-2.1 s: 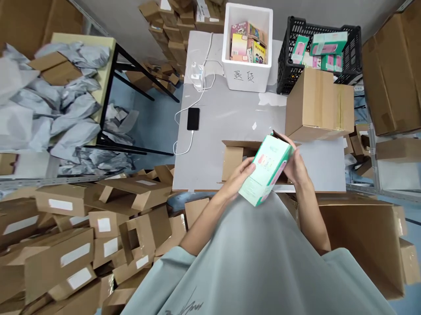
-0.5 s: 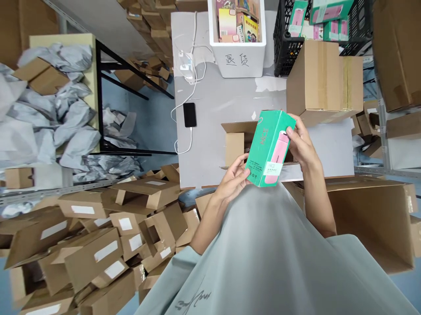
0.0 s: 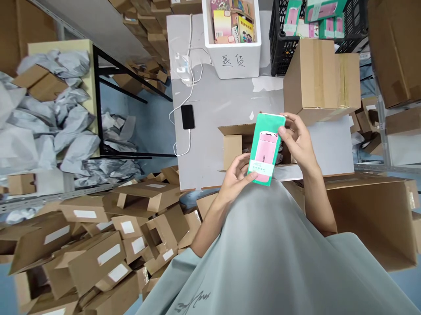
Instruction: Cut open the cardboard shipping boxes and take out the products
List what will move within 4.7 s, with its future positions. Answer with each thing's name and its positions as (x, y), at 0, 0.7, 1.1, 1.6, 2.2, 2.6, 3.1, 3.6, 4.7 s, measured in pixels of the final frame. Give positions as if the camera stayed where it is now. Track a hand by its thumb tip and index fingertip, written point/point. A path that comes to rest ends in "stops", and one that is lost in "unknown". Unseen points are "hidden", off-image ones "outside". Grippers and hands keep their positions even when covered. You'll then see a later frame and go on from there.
green product box with pink bottle picture: (266, 149) (268, 151) (268, 157) (285, 137) (264, 151) (305, 124) (315, 123) (324, 70) (355, 8)
left hand: (258, 172)/(251, 155) (260, 175)/(253, 156) (252, 172)/(260, 167) (248, 153)/(248, 142) (254, 107)/(270, 118) (297, 117)/(287, 114) (350, 117)/(325, 119) (362, 58)/(340, 62) (199, 132)/(203, 142)
right hand: (279, 128)/(278, 117) (280, 133)/(278, 120) (280, 133)/(274, 123) (299, 148)/(316, 127) (265, 182)/(267, 191) (350, 120)/(366, 116) (371, 94)/(360, 92) (363, 63)/(347, 68) (310, 142)/(301, 145)

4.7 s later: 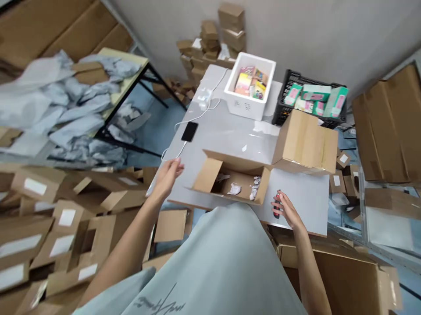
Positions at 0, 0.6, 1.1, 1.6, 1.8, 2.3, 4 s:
open cardboard box with paper scraps: (234, 179) (146, 192) (73, 263) (79, 271) (79, 271) hidden hidden
left hand: (179, 155)/(183, 163) (54, 243)/(84, 230) outside unknown
right hand: (279, 194)/(274, 193) (173, 201)/(191, 184) (85, 243)/(101, 226) (135, 241)/(137, 235) (167, 223)/(173, 215) (267, 205)/(269, 199) (332, 169)/(334, 168)

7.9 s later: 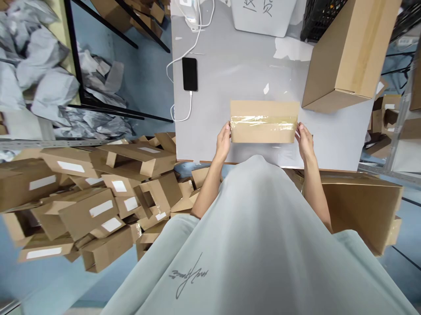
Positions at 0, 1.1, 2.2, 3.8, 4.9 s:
small cardboard box with shiny yellow tape: (263, 122) (261, 119) (259, 127) (254, 124) (260, 124)
large sealed cardboard box: (351, 57) (351, 57) (351, 57) (375, 72) (377, 56)
red and black utility knife: (310, 148) (310, 148) (310, 148) (310, 148) (285, 108)
right hand: (300, 126)/(294, 121) (294, 132)/(287, 130) (289, 134)/(288, 126) (373, 107)/(361, 109) (288, 112)/(287, 116)

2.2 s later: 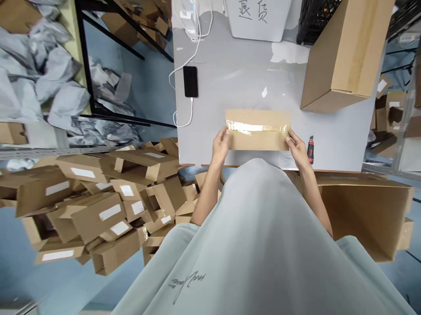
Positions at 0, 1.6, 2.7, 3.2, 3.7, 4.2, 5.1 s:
small cardboard box with shiny yellow tape: (258, 129) (253, 127) (259, 126) (260, 125) (261, 124) (257, 125) (244, 128)
large sealed cardboard box: (345, 57) (379, 68) (375, 53) stops
red and black utility knife: (310, 150) (310, 150) (281, 110) (237, 128) (234, 126) (292, 127) (289, 136)
right hand: (287, 136)/(287, 127) (375, 105)/(362, 108) (285, 114)/(285, 118) (241, 130)/(251, 126) (237, 128)/(248, 124) (291, 130)/(300, 128) (282, 130)/(281, 138)

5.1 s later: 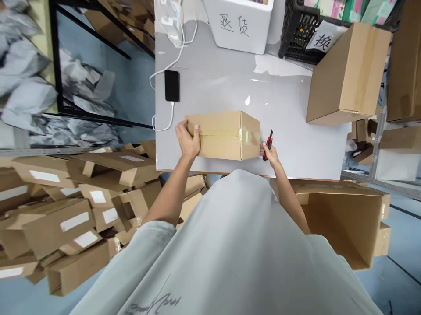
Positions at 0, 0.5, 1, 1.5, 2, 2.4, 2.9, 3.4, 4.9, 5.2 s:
small cardboard box with shiny yellow tape: (224, 136) (259, 143) (253, 145) (253, 144) (251, 145) (251, 145) (250, 146) (248, 143) stops
red and black utility knife: (268, 145) (282, 143) (270, 155) (210, 163) (212, 163) (211, 161) (219, 175) (279, 160) (276, 151) (276, 160)
right hand: (262, 139)/(262, 147) (282, 145)/(285, 136) (271, 155)/(279, 143) (226, 166)/(229, 150) (228, 169)/(232, 152) (229, 170)/(230, 151) (236, 191)/(235, 172) (281, 165)/(286, 149) (275, 165)/(282, 147) (275, 167)/(282, 150)

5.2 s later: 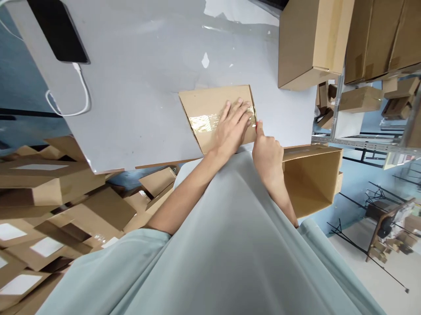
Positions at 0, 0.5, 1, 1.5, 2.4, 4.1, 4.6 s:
small cardboard box with shiny yellow tape: (217, 118) (209, 116) (180, 127) (192, 124) (189, 127) (207, 131) (199, 131)
red and black utility knife: (259, 129) (262, 145) (242, 123) (246, 128) (176, 138) (264, 128) (244, 128)
left hand: (250, 121)/(255, 115) (242, 126)/(246, 115) (165, 150)/(165, 132) (158, 144)/(151, 126) (169, 146)/(163, 120) (177, 120)/(166, 118) (144, 113)/(142, 115)
right hand: (257, 140)/(261, 120) (263, 153)/(265, 135) (234, 121)/(234, 124) (240, 134)/(242, 139) (176, 143)/(176, 132) (259, 129)/(263, 135) (240, 124)/(238, 130)

